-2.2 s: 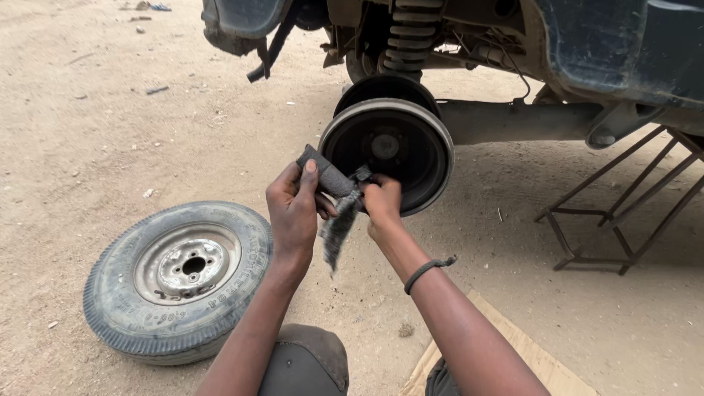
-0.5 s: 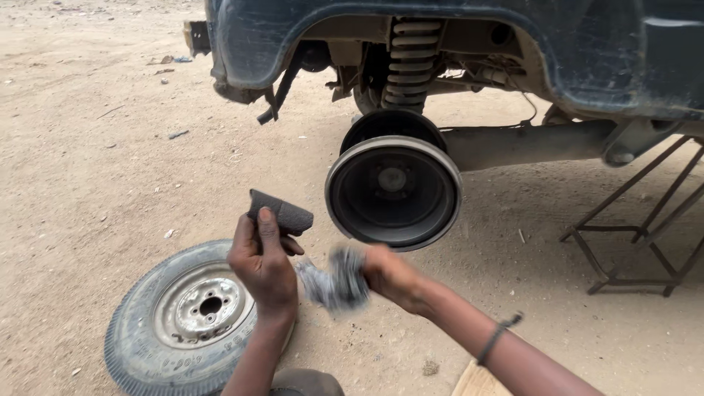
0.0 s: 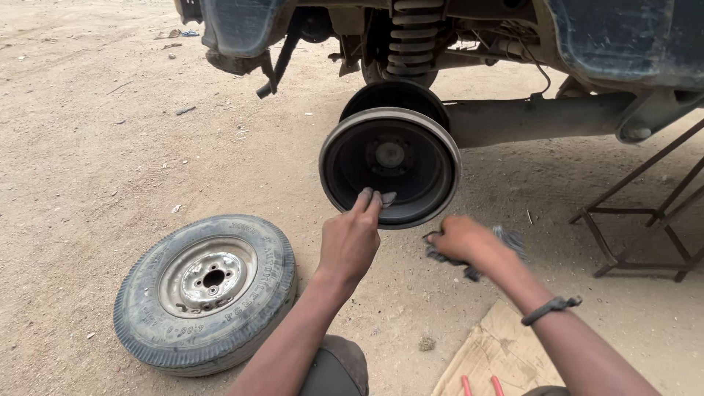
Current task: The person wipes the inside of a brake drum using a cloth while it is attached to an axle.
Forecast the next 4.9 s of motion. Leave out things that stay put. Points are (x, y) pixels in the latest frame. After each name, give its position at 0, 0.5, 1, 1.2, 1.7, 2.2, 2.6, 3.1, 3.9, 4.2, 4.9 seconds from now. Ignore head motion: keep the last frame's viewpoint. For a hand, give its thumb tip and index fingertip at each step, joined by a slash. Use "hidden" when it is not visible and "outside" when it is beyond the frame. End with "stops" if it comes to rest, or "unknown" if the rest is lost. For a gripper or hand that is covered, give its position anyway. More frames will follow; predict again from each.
grey patterned cloth rag: (484, 253) (490, 267) (481, 241) (490, 259) (487, 251) (489, 250) (483, 252) (484, 255) (526, 148) (414, 105) (466, 201)
dark folded piece of sandpaper: (384, 199) (423, 213) (408, 209) (377, 208) (388, 201) (367, 198) (379, 201) (389, 210) (405, 208) (378, 214) (408, 209)
round black metal brake drum: (389, 168) (401, 163) (411, 162) (407, 170) (411, 165) (402, 165) (401, 163) (398, 168) (392, 166) (399, 164) (395, 159)
left hand: (377, 203)/(376, 189) (411, 216)/(419, 204) (411, 217)/(414, 203) (363, 227)/(368, 199) (374, 231)/(378, 191) (368, 228)/(366, 197) (360, 231)/(371, 198) (373, 233)/(375, 202) (408, 236)/(405, 208) (362, 245)/(365, 204) (419, 223)/(407, 210)
right hand: (429, 240)/(445, 247) (439, 212)/(453, 184) (450, 195)/(453, 186) (445, 201)/(461, 184) (456, 197)/(462, 186) (448, 198)/(455, 188) (448, 196)/(451, 183) (447, 195)/(449, 185) (382, 123)/(403, 95) (382, 116)/(402, 101) (391, 116)/(411, 103)

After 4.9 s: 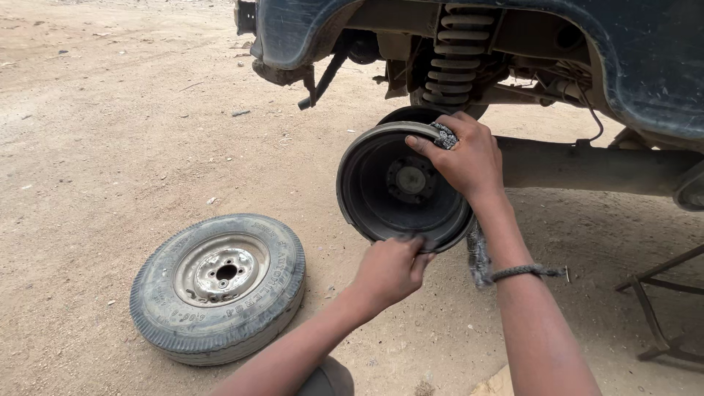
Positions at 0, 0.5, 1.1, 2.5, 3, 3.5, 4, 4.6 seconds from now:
grey patterned cloth rag: (475, 242) (480, 269) (488, 169) (536, 245) (522, 234) (505, 234) (525, 250) (515, 234)
dark folded piece of sandpaper: (416, 240) (417, 240) (442, 224) hidden hidden hidden hidden (432, 228)
left hand: (424, 256)/(415, 241) (418, 253)/(417, 235) (434, 236)/(435, 236) (438, 237)/(421, 259) (435, 243)/(418, 252) (431, 243)/(436, 225) (437, 246)/(441, 214) (413, 259)/(429, 223)
right hand: (408, 143)/(432, 133) (447, 156)/(460, 161) (456, 157)/(469, 161) (456, 168)/(476, 155) (455, 170)/(481, 151) (461, 169)/(470, 158) (463, 168)/(470, 164) (471, 164)/(481, 167)

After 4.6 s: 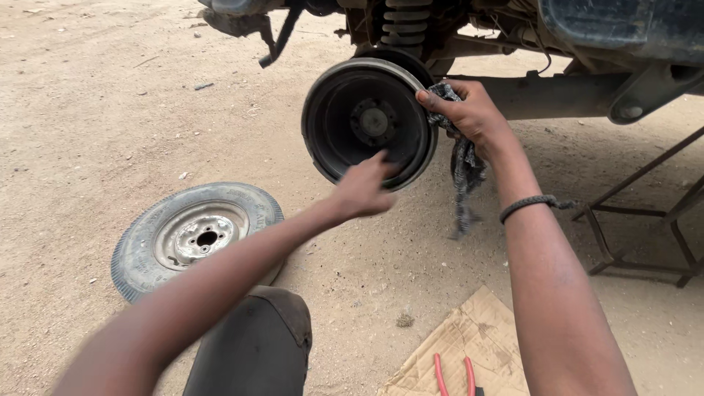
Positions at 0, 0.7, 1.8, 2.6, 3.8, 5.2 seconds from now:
grey patterned cloth rag: (464, 163) (468, 180) (461, 177) (465, 164) (464, 169) (473, 161)
dark folded piece of sandpaper: (392, 169) (384, 176) hidden (379, 181) (376, 183) (396, 179)
round black metal brake drum: (370, 124) (372, 130) (371, 135) (370, 134) (368, 139) (379, 135)
left hand: (377, 198)/(390, 167) (365, 201)/(357, 194) (411, 160)/(415, 166) (378, 186)/(376, 186) (342, 197)/(346, 195) (373, 207)/(378, 198)
right hand: (418, 100)/(430, 106) (415, 103)/(423, 111) (413, 106)/(421, 112) (415, 114)/(430, 119) (410, 117)/(436, 101) (422, 115)/(439, 96)

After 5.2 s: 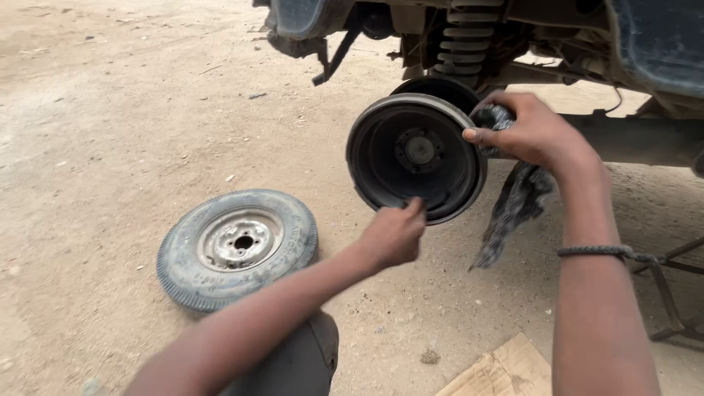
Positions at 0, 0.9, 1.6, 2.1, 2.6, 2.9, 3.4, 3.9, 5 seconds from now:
grey patterned cloth rag: (515, 196) (474, 272) (459, 244) (482, 249) (480, 253) (473, 252) (531, 202) (371, 231) (450, 207)
dark folded piece of sandpaper: (429, 202) (413, 209) (377, 208) (379, 201) (391, 201) (421, 191) (357, 173) (310, 156) (322, 141)
round black metal brake drum: (416, 158) (391, 156) (396, 161) (404, 159) (398, 159) (386, 156) (392, 158) (392, 158) (394, 152)
left hand: (402, 229)/(408, 220) (389, 240)/(402, 209) (359, 209)/(369, 199) (363, 205)/(372, 206) (382, 215)/(385, 218) (419, 200)/(413, 211) (352, 176)/(354, 193) (304, 157)/(315, 174) (318, 135)/(327, 131)
right hand: (464, 142)/(485, 123) (439, 137)/(455, 149) (416, 124)/(442, 116) (432, 123)/(455, 119) (424, 128)/(450, 129) (419, 121)/(445, 132) (466, 79)/(486, 112) (335, 167)/(356, 160) (411, 211)/(411, 210)

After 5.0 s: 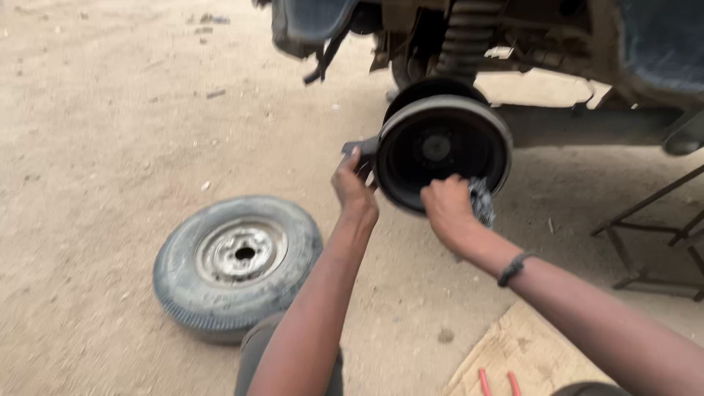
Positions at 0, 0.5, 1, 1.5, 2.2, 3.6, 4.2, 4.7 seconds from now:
grey patterned cloth rag: (481, 201) (404, 209) (405, 223) (421, 232) (454, 215) (477, 211) (405, 238) (518, 310)
dark folded piece of sandpaper: (361, 148) (388, 116) (377, 132) (372, 122) (373, 126) (397, 109) (425, 102) (434, 109)
left hand: (358, 143)/(364, 139) (374, 122)/(385, 120) (368, 134)/(378, 128) (364, 127)/(373, 119) (367, 129)/(376, 123) (389, 113)/(400, 118) (420, 101)/(422, 125) (424, 114)/(424, 117)
right hand: (443, 208)/(442, 207) (418, 163)/(419, 160) (413, 150)/(414, 141) (440, 197)/(417, 186) (455, 158)/(450, 145) (465, 212)/(461, 202) (412, 159)/(417, 156) (491, 260)/(477, 255)

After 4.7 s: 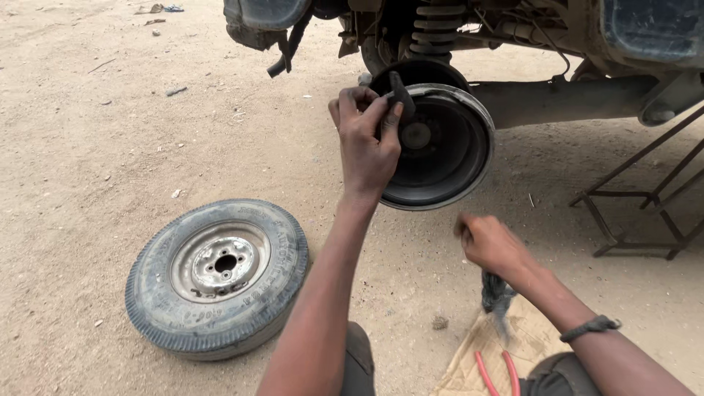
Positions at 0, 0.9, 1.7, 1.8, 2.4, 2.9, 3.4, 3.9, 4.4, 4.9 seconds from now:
grey patterned cloth rag: (496, 297) (467, 244) (463, 225) (468, 229) (481, 228) (478, 243) (468, 230) (481, 239) stops
dark folded piece of sandpaper: (400, 97) (416, 200) (417, 196) (431, 194) (380, 196) (362, 182) (365, 184) (366, 191) (377, 196) (366, 181)
round black metal brake drum: (427, 146) (415, 152) (404, 148) (411, 148) (416, 146) (411, 150) (411, 149) (406, 148) (411, 146) (412, 147)
left hand: (390, 104)/(390, 107) (405, 205)/(408, 204) (401, 216)/(407, 205) (415, 214)/(420, 202) (368, 202)/(367, 194) (346, 193)/(363, 187) (350, 187)/(352, 186) (377, 204)/(356, 199) (384, 220)/(368, 187) (372, 192)/(363, 198)
right hand: (467, 249)/(453, 245) (462, 157)/(482, 153) (456, 159)/(472, 150) (462, 164)/(467, 160) (471, 160)/(476, 152) (467, 165)/(472, 158) (468, 165)/(469, 167) (464, 165)/(468, 161) stops

